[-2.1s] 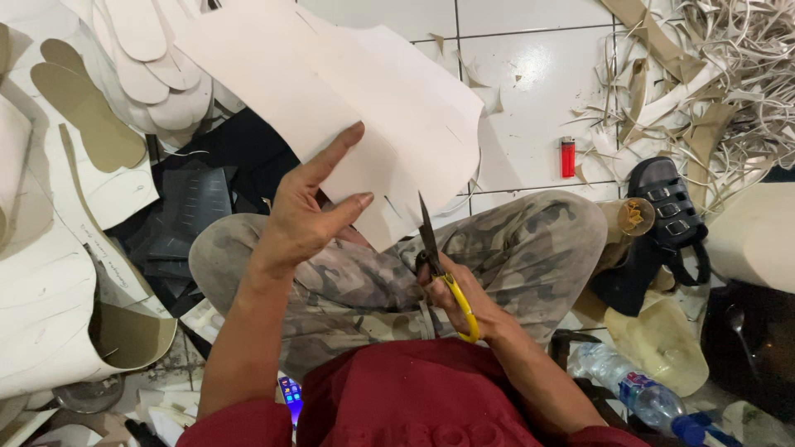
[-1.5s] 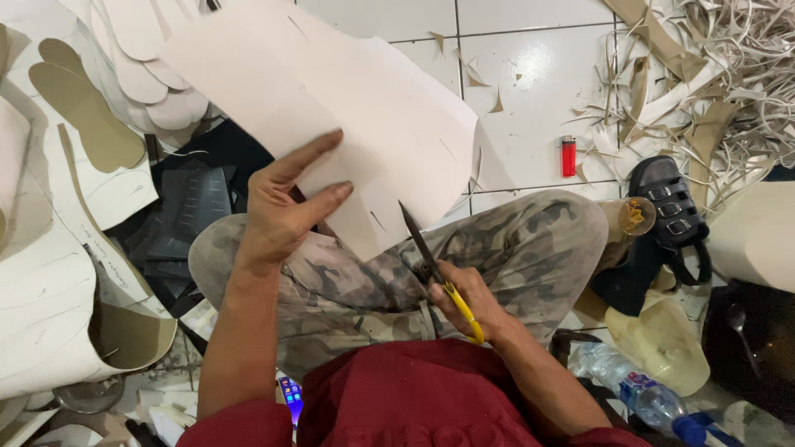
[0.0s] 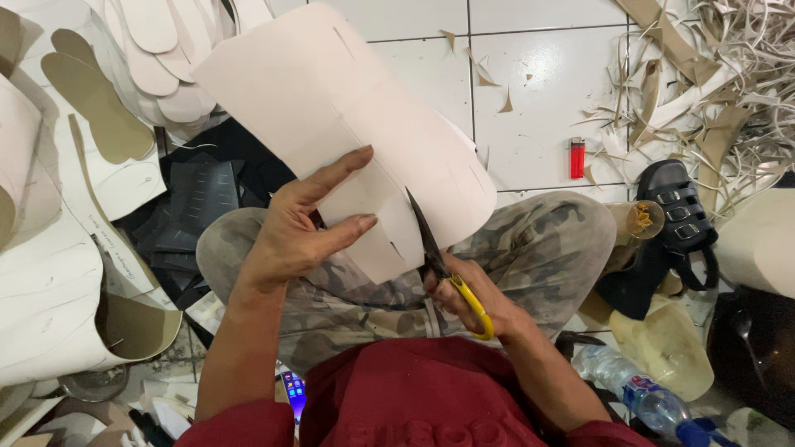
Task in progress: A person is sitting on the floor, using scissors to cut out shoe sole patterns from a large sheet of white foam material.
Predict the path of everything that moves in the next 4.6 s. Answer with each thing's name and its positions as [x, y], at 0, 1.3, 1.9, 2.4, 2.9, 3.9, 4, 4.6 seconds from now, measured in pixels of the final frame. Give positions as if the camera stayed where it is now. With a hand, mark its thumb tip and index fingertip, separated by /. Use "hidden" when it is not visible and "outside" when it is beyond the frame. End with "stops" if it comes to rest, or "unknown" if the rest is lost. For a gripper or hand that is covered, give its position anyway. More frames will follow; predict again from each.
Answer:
yellow-handled scissors: [442, 267] [429, 268] [433, 267] [432, 270] [434, 271] [433, 274] [432, 266] [408, 233]
large white foam sheet: [354, 137] [379, 155] [381, 158] [384, 176] [387, 177] [393, 173] [396, 171] [432, 117]
left hand: [372, 225]/[365, 154] [365, 213]/[363, 148] [366, 214]/[363, 147] [365, 210]/[357, 140] [367, 211]/[360, 144] [360, 210]/[347, 163] [366, 220]/[354, 171] [374, 234]/[369, 197]
right hand: [440, 281]/[434, 295] [428, 275]/[411, 293] [429, 272]/[429, 291] [423, 288]/[424, 279] [422, 276]/[430, 283] [409, 283]/[413, 274] [406, 284]/[413, 266] [388, 252]/[379, 234]

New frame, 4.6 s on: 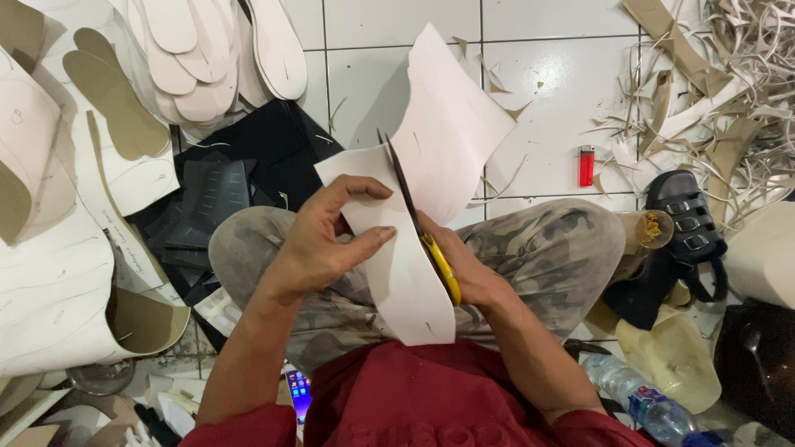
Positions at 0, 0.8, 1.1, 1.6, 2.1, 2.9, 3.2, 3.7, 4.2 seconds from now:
yellow-handled scissors: [422, 233] [429, 246] [431, 246] [432, 240] [442, 237] [456, 240] [457, 242] [457, 243] [464, 244]
white foam sole cutout: [391, 246] [393, 236] [396, 236] [390, 233] [389, 238] [379, 241] [380, 241] [380, 241] [375, 236]
left hand: [388, 234]/[384, 197] [395, 221]/[386, 176] [396, 220]/[387, 175] [399, 227]/[394, 178] [399, 233]/[402, 187] [395, 241]/[405, 198] [394, 241]/[407, 198] [394, 240]/[410, 199] [386, 228]/[400, 205]
right hand: [403, 252]/[392, 234] [417, 254]/[394, 223] [413, 247]/[393, 229] [422, 251]/[415, 239] [435, 244]/[429, 252] [447, 255]/[458, 258] [447, 259]/[460, 257] [450, 256]/[458, 258] [455, 256]/[475, 259]

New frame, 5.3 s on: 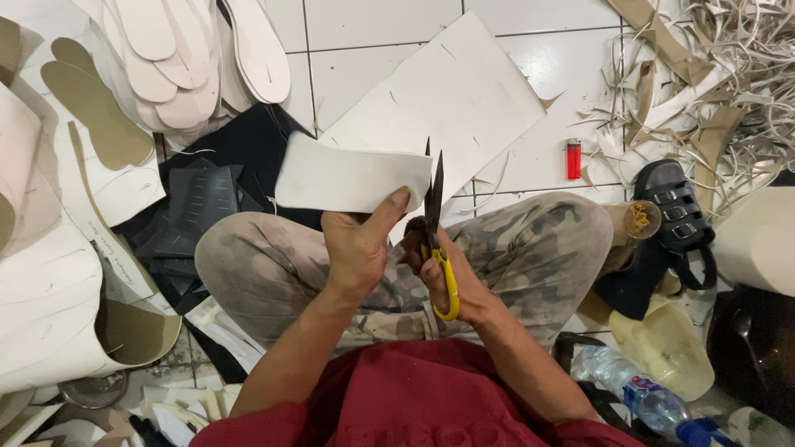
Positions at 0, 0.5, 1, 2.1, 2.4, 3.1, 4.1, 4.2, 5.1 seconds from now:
yellow-handled scissors: [434, 236] [431, 232] [438, 237] [434, 237] [440, 234] [443, 245] [436, 249] stops
white foam sole cutout: [354, 178] [355, 189] [356, 182] [337, 145] [347, 147] [342, 129] [340, 116] [346, 125] [361, 141]
left hand: [407, 195]/[384, 160] [418, 198]/[387, 170] [415, 196]/[387, 164] [386, 195]/[337, 152] [392, 198]/[349, 152] [378, 201]/[352, 139] [374, 207]/[358, 146] [378, 208]/[363, 144] [384, 203]/[374, 141]
right hand: [424, 252]/[406, 247] [424, 250]/[407, 246] [430, 247]/[415, 259] [425, 245]/[412, 254] [434, 238]/[417, 241] [438, 253]/[430, 261] [425, 266]/[432, 264] [426, 261]/[426, 256] [419, 266]/[402, 240]

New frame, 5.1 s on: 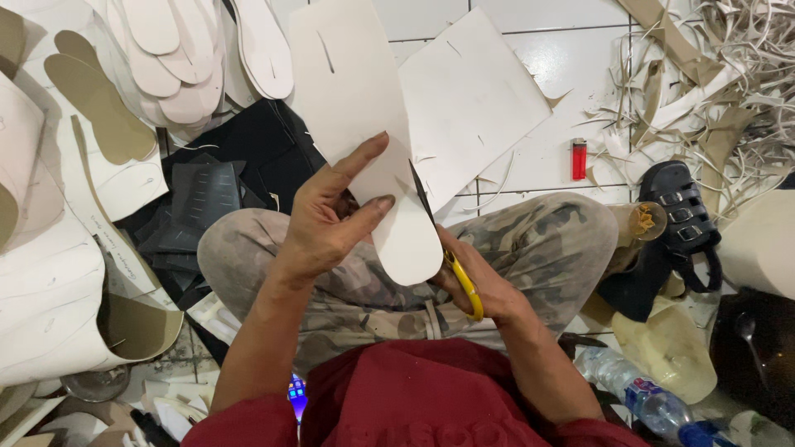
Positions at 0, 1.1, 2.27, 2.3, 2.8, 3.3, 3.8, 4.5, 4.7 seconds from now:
yellow-handled scissors: [445, 251] [460, 295] [451, 226] [451, 226] [453, 227] [454, 223] [455, 230] [462, 230] [463, 233]
white foam sole cutout: [366, 139] [374, 161] [403, 195] [403, 195] [396, 206] [401, 214] [388, 219] [382, 229] [372, 233]
left hand: [390, 201]/[380, 139] [393, 198]/[376, 142] [405, 211]/[400, 168] [405, 211]/[401, 168] [400, 214]/[398, 171] [400, 217]/[399, 173] [386, 221]/[391, 177] [384, 228]/[401, 185] [372, 232]/[392, 192]
right hand: [423, 265]/[406, 239] [445, 296]/[429, 275] [443, 231]/[418, 202] [444, 231]/[419, 201] [444, 235]/[437, 246] [445, 225]/[428, 225] [452, 243]/[449, 250] [454, 242]/[455, 245] [457, 244]/[462, 249]

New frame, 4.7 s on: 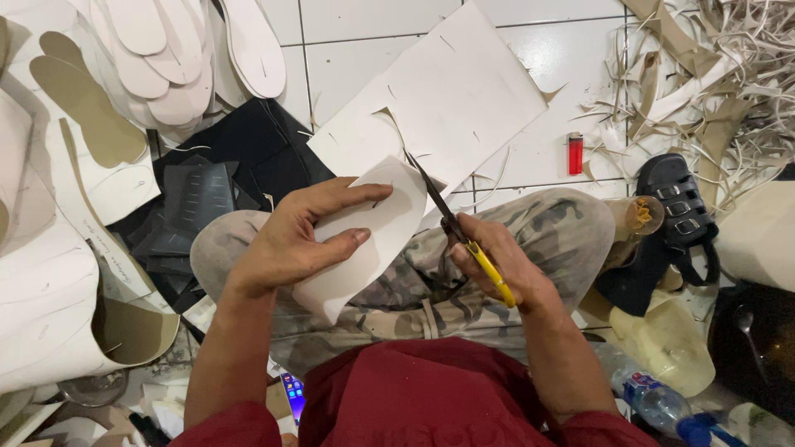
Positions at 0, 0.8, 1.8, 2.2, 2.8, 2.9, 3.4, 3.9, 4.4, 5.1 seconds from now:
yellow-handled scissors: [458, 232] [461, 245] [453, 212] [438, 230] [436, 229] [436, 229] [448, 236] [453, 240] [453, 236] [471, 222]
white foam sole cutout: [364, 236] [353, 253] [389, 188] [336, 150] [352, 161] [351, 161] [339, 151] [327, 147] [332, 149] [333, 149]
left hand: [364, 234]/[384, 193] [359, 251]/[392, 218] [425, 237]/[413, 197] [398, 181]/[381, 151] [420, 183]/[406, 160] [424, 186]/[407, 161] [410, 189]/[396, 159] [396, 194]/[385, 161] [400, 199]/[393, 168] [385, 209]/[377, 175]
right hand: [452, 244]/[458, 249] [450, 267]/[462, 256] [432, 224]/[426, 225] [427, 239]/[418, 243] [430, 241]/[410, 248] [435, 242]/[415, 248] [443, 242]/[431, 254] [447, 249]/[448, 254] [446, 243]/[440, 252] [466, 224]/[459, 241]

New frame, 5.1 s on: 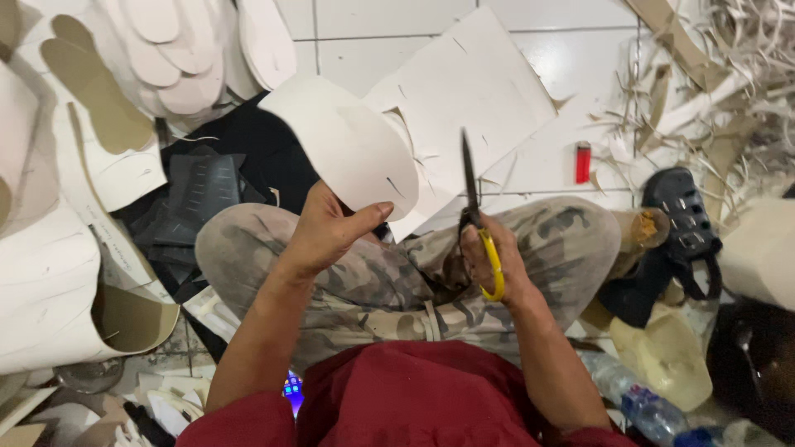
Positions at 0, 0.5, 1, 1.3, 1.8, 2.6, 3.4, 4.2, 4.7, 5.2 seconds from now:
yellow-handled scissors: [477, 223] [473, 209] [475, 206] [480, 205] [459, 235] [443, 250] [445, 260] [445, 256] [446, 267] [431, 259]
large white foam sheet: [451, 112] [451, 112] [451, 112] [447, 123] [436, 104] [393, 106] [386, 122] [402, 139] [412, 150] [415, 155]
white foam sole cutout: [345, 147] [149, 30] stops
left hand: [393, 208]/[386, 173] [178, 85]/[115, 60] [389, 201]/[374, 166] [413, 219]/[392, 190] [389, 165]/[396, 122] [407, 178]/[373, 109] [387, 199]/[370, 128] [399, 209]/[389, 145] [374, 180]/[363, 126] [377, 193]/[362, 130]
right hand: [472, 225]/[464, 243] [468, 208]/[464, 232] [470, 202]/[456, 225] [475, 202]/[460, 226] [449, 236]/[443, 253] [439, 257]/[428, 261] [435, 268]/[431, 267] [432, 264]/[426, 257] [426, 273]/[427, 284] [433, 270]/[412, 286]

